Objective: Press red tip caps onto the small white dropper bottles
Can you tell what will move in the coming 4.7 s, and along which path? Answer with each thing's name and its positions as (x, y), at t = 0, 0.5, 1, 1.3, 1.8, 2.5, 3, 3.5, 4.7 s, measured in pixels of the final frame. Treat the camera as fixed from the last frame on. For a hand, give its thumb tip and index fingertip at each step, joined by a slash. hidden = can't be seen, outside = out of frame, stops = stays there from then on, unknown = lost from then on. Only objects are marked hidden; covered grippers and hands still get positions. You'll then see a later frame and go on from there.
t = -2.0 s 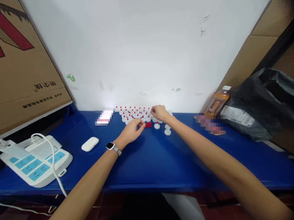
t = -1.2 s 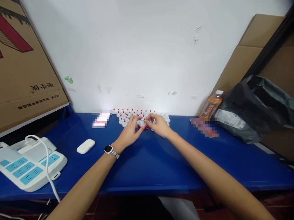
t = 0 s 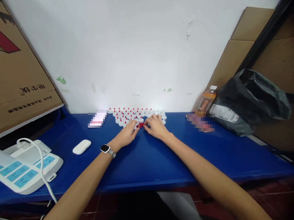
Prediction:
small white dropper top: (137, 125) (140, 126) (140, 126) (147, 117) (144, 117) hidden hidden hidden hidden
small white dropper top: hidden hidden hidden hidden hidden (144, 115) (136, 122) (136, 126) (139, 128)
red tip cap: (143, 124) (142, 123) (141, 121) (149, 113) (144, 113) hidden hidden hidden hidden
left hand: (139, 128)/(139, 127) (143, 129)/(142, 129) (144, 129)/(145, 122) (143, 129)/(140, 114) (141, 128)/(141, 121) (141, 128)/(141, 124) (138, 126)/(137, 117) (138, 126)/(139, 128) (142, 130)/(145, 125)
right hand: (145, 126)/(145, 127) (142, 121)/(143, 123) (142, 120)/(145, 125) (148, 113)/(151, 114) (145, 113)/(144, 114) (143, 112)/(143, 112) (140, 120)/(139, 120) (142, 127)/(142, 128) (140, 122)/(139, 124)

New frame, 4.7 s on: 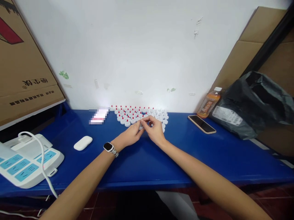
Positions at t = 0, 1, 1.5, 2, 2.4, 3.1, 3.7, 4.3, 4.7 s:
small white dropper top: (141, 126) (149, 111) (145, 114) (144, 112) hidden hidden hidden hidden hidden
small white dropper top: hidden hidden hidden hidden (150, 113) (139, 121) (138, 124) (142, 125) (143, 124)
red tip cap: (141, 121) (150, 107) (145, 110) (144, 108) hidden hidden hidden hidden hidden
left hand: (144, 129)/(147, 123) (147, 130)/(145, 128) (147, 132)/(144, 135) (146, 132)/(144, 134) (145, 131)/(144, 134) (141, 126)/(142, 122) (141, 126)/(141, 125) (145, 127)/(144, 126) (146, 127)/(145, 125)
right hand: (142, 121)/(141, 122) (150, 106)/(152, 108) (145, 110)/(144, 110) (144, 108)/(144, 108) (150, 111)/(149, 111) (144, 119)/(142, 121) (146, 124)/(146, 125) (143, 119)/(145, 121) (145, 118)/(147, 123)

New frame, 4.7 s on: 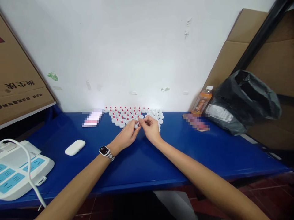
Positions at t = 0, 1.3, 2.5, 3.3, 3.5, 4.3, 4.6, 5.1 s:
small white dropper top: (137, 125) (146, 120) hidden hidden hidden hidden hidden hidden
small white dropper top: hidden hidden (133, 125) (135, 126) (135, 127) (135, 126) (138, 127) (145, 117)
red tip cap: (139, 120) (146, 116) hidden hidden hidden hidden hidden hidden
red tip cap: hidden hidden (139, 123) (138, 123) (138, 123) (136, 122) (138, 122) (145, 114)
left hand: (140, 128)/(140, 126) (140, 130)/(138, 133) (138, 127)/(135, 129) (139, 128)/(138, 129) (139, 129)/(139, 129) (140, 129)/(140, 121) (141, 129)/(141, 121) (138, 128)/(137, 120)
right hand: (139, 118)/(142, 124) (146, 117)/(146, 117) (141, 123)/(141, 123) (137, 122)/(139, 123) (137, 122)/(138, 124) (137, 122)/(139, 125) (138, 124)/(141, 125) (146, 115)/(146, 115)

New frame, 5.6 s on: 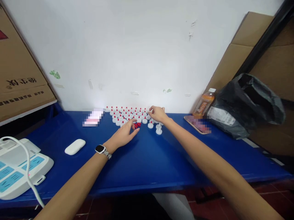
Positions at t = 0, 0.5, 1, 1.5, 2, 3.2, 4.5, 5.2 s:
small white dropper top: (149, 116) (135, 120) (131, 126) (133, 128) (134, 129) (137, 132) (147, 128) (147, 128)
small white dropper top: hidden hidden hidden hidden hidden hidden (158, 129) (135, 124)
red tip cap: hidden hidden hidden (139, 125) (141, 123) (137, 126) (152, 123) hidden
left hand: (139, 129)/(138, 122) (138, 126)/(137, 116) (136, 128)/(133, 129) (138, 130)/(135, 131) (139, 131)/(136, 131) (142, 133)/(144, 129) (141, 130)/(136, 134) (138, 128)/(136, 129)
right hand: (150, 112)/(150, 112) (138, 117)/(138, 119) (140, 126)/(141, 126) (141, 126)/(141, 127) (141, 122)/(142, 122) (138, 124)/(141, 130) (158, 128)/(158, 128) (141, 121)/(140, 123)

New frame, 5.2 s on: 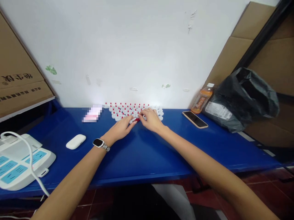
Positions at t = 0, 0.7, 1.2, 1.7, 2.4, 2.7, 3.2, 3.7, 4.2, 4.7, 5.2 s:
small white dropper top: (134, 120) (133, 123) (135, 122) (136, 121) (137, 119) (142, 118) (140, 117) (144, 118) stops
left hand: (137, 123)/(134, 124) (137, 124)/(133, 127) (140, 124)/(137, 125) (140, 122)/(139, 122) (142, 122)/(140, 120) (131, 120)/(130, 119) (131, 121)/(130, 123) (133, 121)/(131, 124) (132, 121)/(131, 124) (138, 125)/(137, 127) (142, 125)/(141, 122)
right hand: (140, 116)/(139, 119) (138, 117)/(139, 118) (140, 113)/(139, 113) (138, 114)/(140, 119) (138, 114)/(143, 116) (144, 119)/(145, 120) (139, 119)/(138, 117) (146, 117)/(143, 117) (149, 115)/(147, 116) (152, 120)/(151, 118) (156, 115)/(157, 116)

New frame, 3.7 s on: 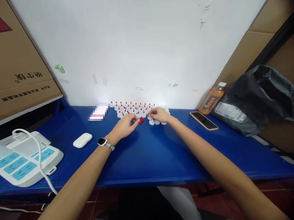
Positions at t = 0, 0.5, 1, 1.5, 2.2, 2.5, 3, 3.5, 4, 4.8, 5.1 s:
small white dropper top: hidden hidden (158, 117) (162, 116) (137, 124) (137, 124) (137, 124) (141, 124) (140, 124) (133, 121) (140, 124)
left hand: (140, 121)/(137, 124) (139, 120)/(137, 123) (145, 125)/(143, 127) (149, 125)/(148, 122) (141, 127)/(138, 128) (141, 127)/(138, 128) (142, 127)/(139, 127) (146, 126)/(146, 121) (146, 124)/(148, 122) (137, 123)/(135, 125) (144, 127)/(142, 129)
right hand: (152, 117)/(149, 117) (156, 114)/(154, 116) (159, 120)/(158, 118) (163, 115)/(164, 116) (143, 120)/(144, 121) (143, 121)/(145, 123) (145, 116)/(143, 116) (142, 116)/(142, 117) (142, 116)/(144, 122) (152, 125)/(157, 128) (151, 131)/(153, 133)

